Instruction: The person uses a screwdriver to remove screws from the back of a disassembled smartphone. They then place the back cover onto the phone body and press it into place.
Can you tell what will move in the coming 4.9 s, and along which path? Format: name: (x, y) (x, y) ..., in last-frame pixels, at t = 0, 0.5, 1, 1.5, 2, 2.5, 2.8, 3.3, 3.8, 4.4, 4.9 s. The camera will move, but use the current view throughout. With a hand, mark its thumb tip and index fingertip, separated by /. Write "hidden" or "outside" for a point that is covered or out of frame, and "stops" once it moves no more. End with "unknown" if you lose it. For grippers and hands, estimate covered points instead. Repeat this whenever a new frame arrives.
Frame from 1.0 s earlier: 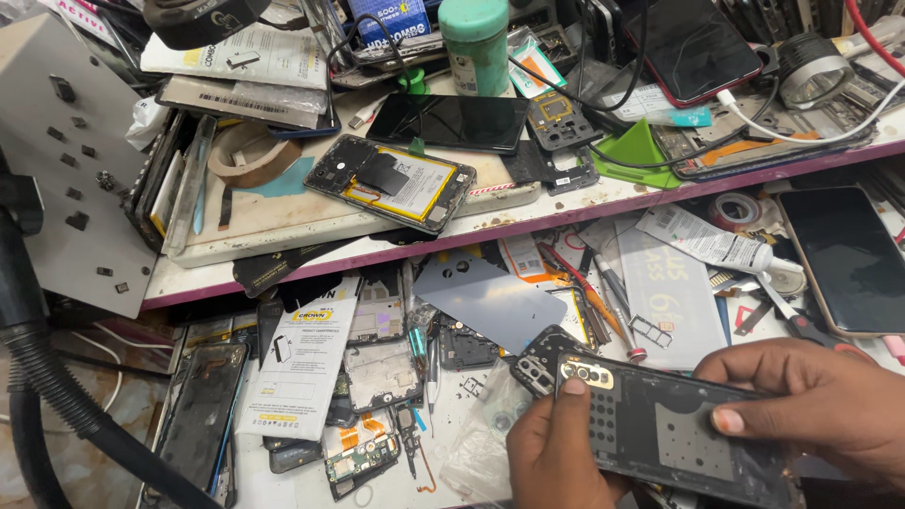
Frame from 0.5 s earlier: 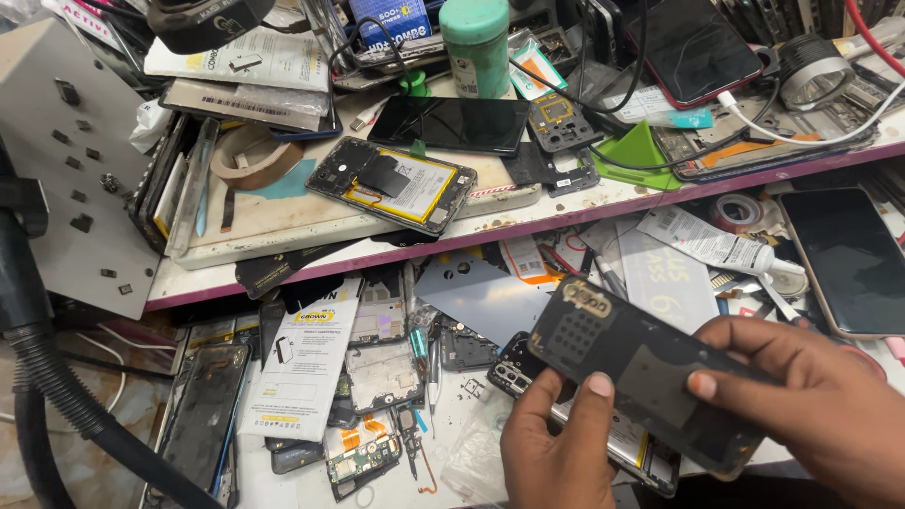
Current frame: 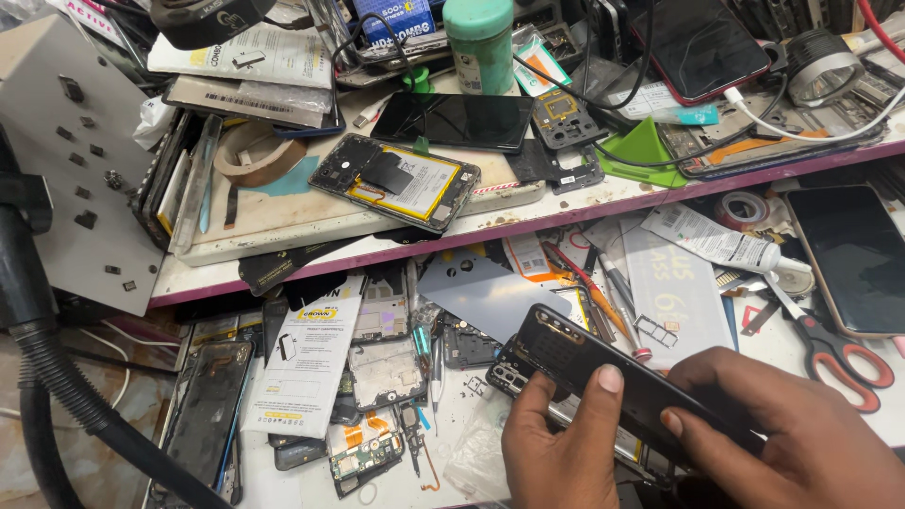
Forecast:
black phone back cover: (636, 393) (635, 390) (660, 322) (630, 396) (476, 447) (468, 493) (570, 440) (556, 372) (535, 351) (555, 352) (585, 351)
opened smartphone body with camera module: (563, 410) (561, 405) (575, 404) (505, 338) (363, 369) (365, 390) (468, 340) (476, 295) (476, 281) (486, 283) (511, 279)
left hand: (607, 373)/(591, 344) (596, 367)/(590, 346) (556, 368)/(549, 353) (556, 360)/(567, 345) (410, 399)/(424, 375) (414, 433)/(430, 410) (517, 381)/(520, 355) (517, 333)/(522, 315) (509, 321)/(518, 313) (521, 320)/(533, 304) (550, 318)/(557, 305)
right hand: (676, 426)/(676, 391) (668, 418)/(670, 392) (708, 351)/(715, 330) (689, 366)/(671, 366) (567, 422)/(559, 386) (563, 439)/(570, 427) (644, 374)/(652, 357) (596, 363)/(606, 329) (586, 348)/(600, 315) (595, 347)/(599, 314) (613, 345)/(613, 311)

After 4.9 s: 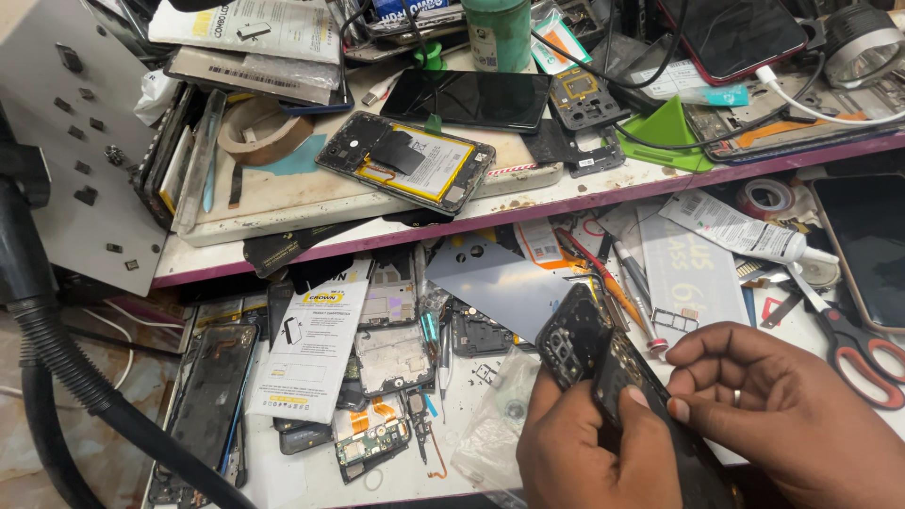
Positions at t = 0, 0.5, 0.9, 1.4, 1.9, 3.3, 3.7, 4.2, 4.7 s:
black phone back cover: (680, 448) (678, 444) (678, 441) (686, 422) (685, 384) (667, 399) (650, 399) (668, 380) (697, 371)
opened smartphone body with camera module: (574, 339) (572, 338) (569, 335) (581, 318) (592, 308) (568, 306) (554, 308) (570, 294) (594, 285)
left hand: (628, 397)/(636, 378) (625, 397)/(634, 378) (626, 393)/(636, 375) (635, 374)/(641, 347) (646, 365)/(651, 340) (616, 360)/(620, 334) (603, 358)/(612, 339) (623, 342)/(633, 321) (647, 335)/(651, 313)
right hand: (685, 410)/(681, 363) (688, 402)/(690, 357) (695, 400)/(689, 354) (695, 392)/(689, 343) (698, 388)/(691, 338) (683, 387)/(673, 336) (673, 386)/(662, 335) (682, 366)/(674, 327) (700, 363)/(684, 324)

